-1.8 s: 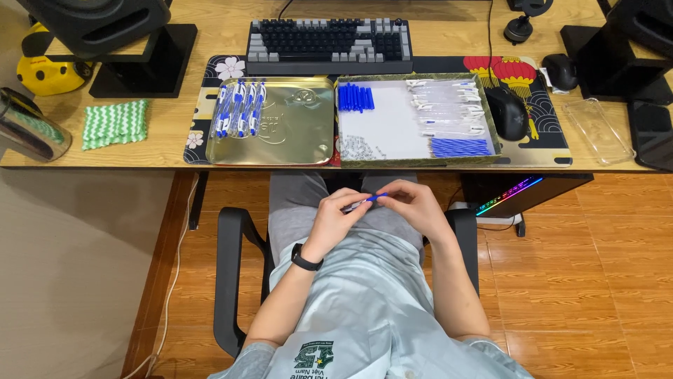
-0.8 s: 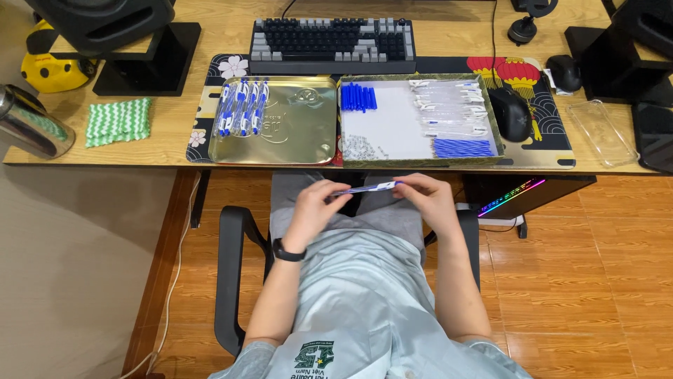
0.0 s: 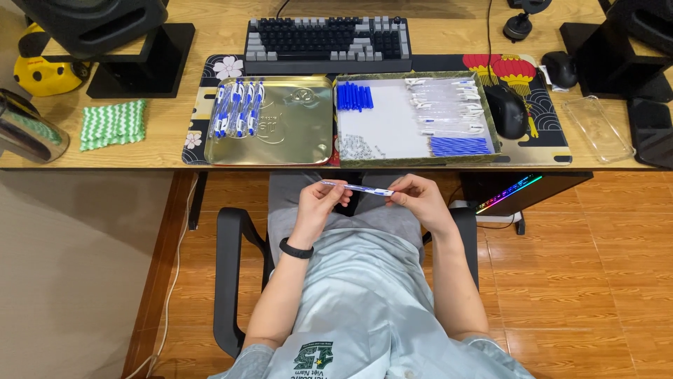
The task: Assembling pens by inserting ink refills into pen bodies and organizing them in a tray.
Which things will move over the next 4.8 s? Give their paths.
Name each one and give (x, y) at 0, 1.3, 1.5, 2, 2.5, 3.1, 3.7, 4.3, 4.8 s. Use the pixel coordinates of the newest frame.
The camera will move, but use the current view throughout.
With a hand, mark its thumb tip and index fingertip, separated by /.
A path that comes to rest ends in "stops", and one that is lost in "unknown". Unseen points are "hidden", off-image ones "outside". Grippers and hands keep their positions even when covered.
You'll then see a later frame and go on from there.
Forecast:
clear pen with white clip: (357, 188) (339, 185) (348, 190) (366, 180) (369, 192) (364, 191) (358, 186) (319, 173) (280, 122)
left hand: (343, 187)/(347, 183) (342, 183)/(349, 177) (355, 189)/(360, 183) (351, 188)/(355, 180) (364, 195)/(369, 185) (357, 193)/(363, 186) (352, 191)/(357, 181) (325, 179)/(322, 170) (276, 128)/(277, 122)
right hand: (388, 196)/(389, 191) (387, 179)/(370, 175) (387, 180)/(369, 180) (409, 172)/(389, 174) (394, 179)/(380, 183) (390, 184)/(373, 184) (389, 180)/(374, 183) (383, 183)/(371, 188) (376, 185)/(365, 190)

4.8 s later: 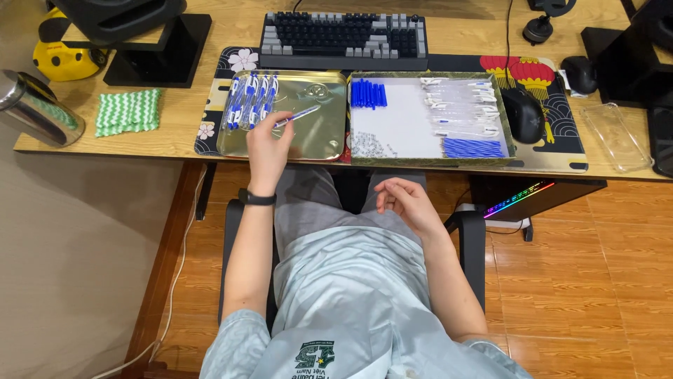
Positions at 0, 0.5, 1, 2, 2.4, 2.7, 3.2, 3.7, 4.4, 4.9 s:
clear pen with white clip: (296, 116) (303, 107) (270, 96) (278, 101) stops
clear pen with white clip: hidden hidden hidden hidden hidden (455, 83) (458, 87) (420, 128) (376, 182) (339, 178)
left hand: (291, 122)/(292, 116) (294, 119)/(298, 122) (291, 111)/(280, 109) (308, 123)/(309, 106) (367, 198)/(378, 195) (393, 218)/(401, 217) (389, 216)/(397, 214) (388, 204)/(394, 194) (375, 191)/(375, 183) (333, 168)/(336, 169)
right hand: (388, 184)/(377, 188) (389, 183)/(378, 187) (390, 182)/(378, 186) (466, 126)/(459, 113) (449, 100)/(450, 82) (456, 99)/(453, 88) (464, 97)/(465, 94) (419, 143)/(411, 125) (387, 184)/(381, 173) (394, 136)/(390, 138)

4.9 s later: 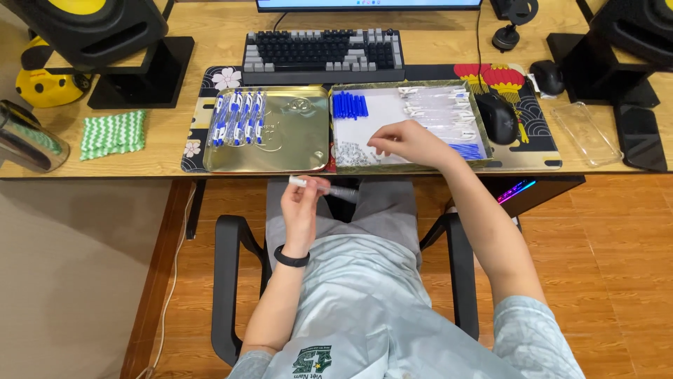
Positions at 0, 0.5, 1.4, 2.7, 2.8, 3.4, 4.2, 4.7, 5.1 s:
clear pen with white clip: (322, 188) (348, 197) (356, 199) (349, 194) stops
left hand: (315, 179)/(318, 180) (355, 198)/(353, 195) (361, 203)/(360, 200) (354, 199)/(353, 192) stops
right hand: (372, 145)/(368, 147) (373, 155)/(375, 153) (385, 151)/(387, 150) (367, 184)/(358, 179) (365, 184)/(357, 180) (410, 147)/(407, 139) (448, 154)/(447, 148) (449, 154)/(448, 152) (450, 157)/(451, 155)

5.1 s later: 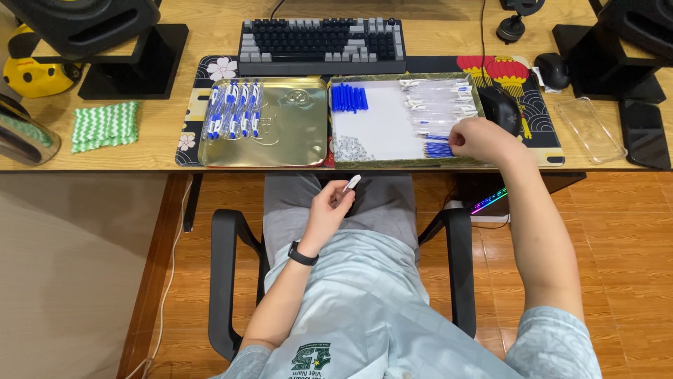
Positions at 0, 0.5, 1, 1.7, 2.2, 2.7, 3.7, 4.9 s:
blue ink refill: hidden (445, 141) (430, 128) (407, 156) (399, 157) (385, 168) hidden hidden
left hand: (351, 194)/(350, 186) (356, 196)/(354, 187) (352, 195)/(352, 186) (351, 196)/(340, 170) (350, 195)/(329, 161) stops
right hand: (453, 152)/(453, 150) (455, 150)/(452, 148) (438, 137)/(434, 125) (404, 158)/(400, 153) (395, 161)/(388, 155) (375, 176)/(399, 143) (381, 110)/(373, 105) (390, 111)/(387, 105)

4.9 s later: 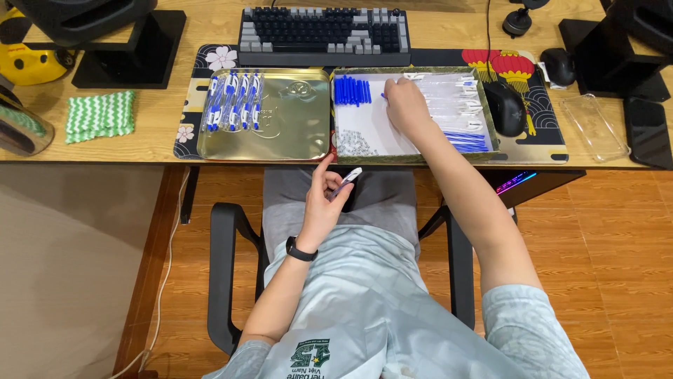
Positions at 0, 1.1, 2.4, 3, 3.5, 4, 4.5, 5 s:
clear pen with white clip: (345, 182) (346, 187) (348, 194) (348, 195) (350, 197) (350, 186) (358, 189) (354, 198)
blue pen plunger: (384, 97) (386, 167) (368, 184) (368, 186) (363, 191) (388, 181) hidden hidden
left hand: (348, 186)/(329, 156) (353, 189)/(355, 172) (357, 191)/(360, 183) (360, 194)/(362, 184) (363, 196)/(362, 183) (338, 194)/(339, 183) (359, 188)/(367, 186) (376, 197)/(380, 191)
right hand: (394, 104)/(392, 97) (390, 164)/(392, 153) (370, 186)/(371, 176) (373, 190)/(375, 180) (369, 196)/(367, 189) (392, 184)/(391, 178) (400, 187)/(412, 140) (394, 194)/(390, 151)

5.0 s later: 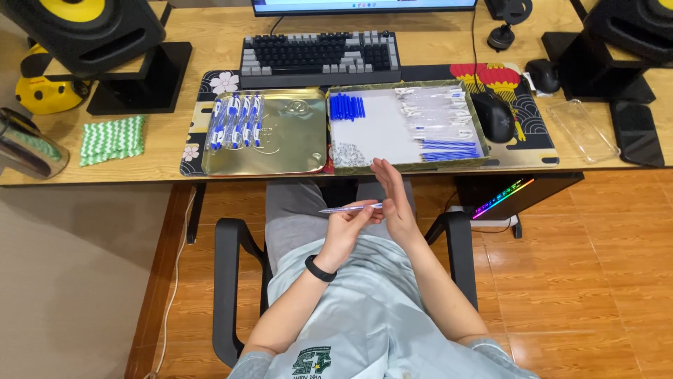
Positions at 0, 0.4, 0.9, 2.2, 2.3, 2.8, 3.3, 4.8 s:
clear pen with white clip: (352, 208) (335, 196) (344, 202) (351, 206) (336, 200) (334, 203) (307, 189) (279, 118)
left hand: (373, 206)/(378, 201) (346, 192)/(354, 186) (359, 198)/(364, 193) (366, 207)/(366, 195) (351, 200)/(359, 193) (352, 200)/(359, 195) (315, 196)/(310, 167) (285, 125)/(289, 119)
right hand: (389, 201)/(384, 161) (404, 192)/(399, 157) (372, 209)/(372, 163) (376, 213)/(376, 167) (388, 203)/(387, 164) (386, 203)/(387, 164) (402, 183)/(406, 160) (409, 177)/(419, 154)

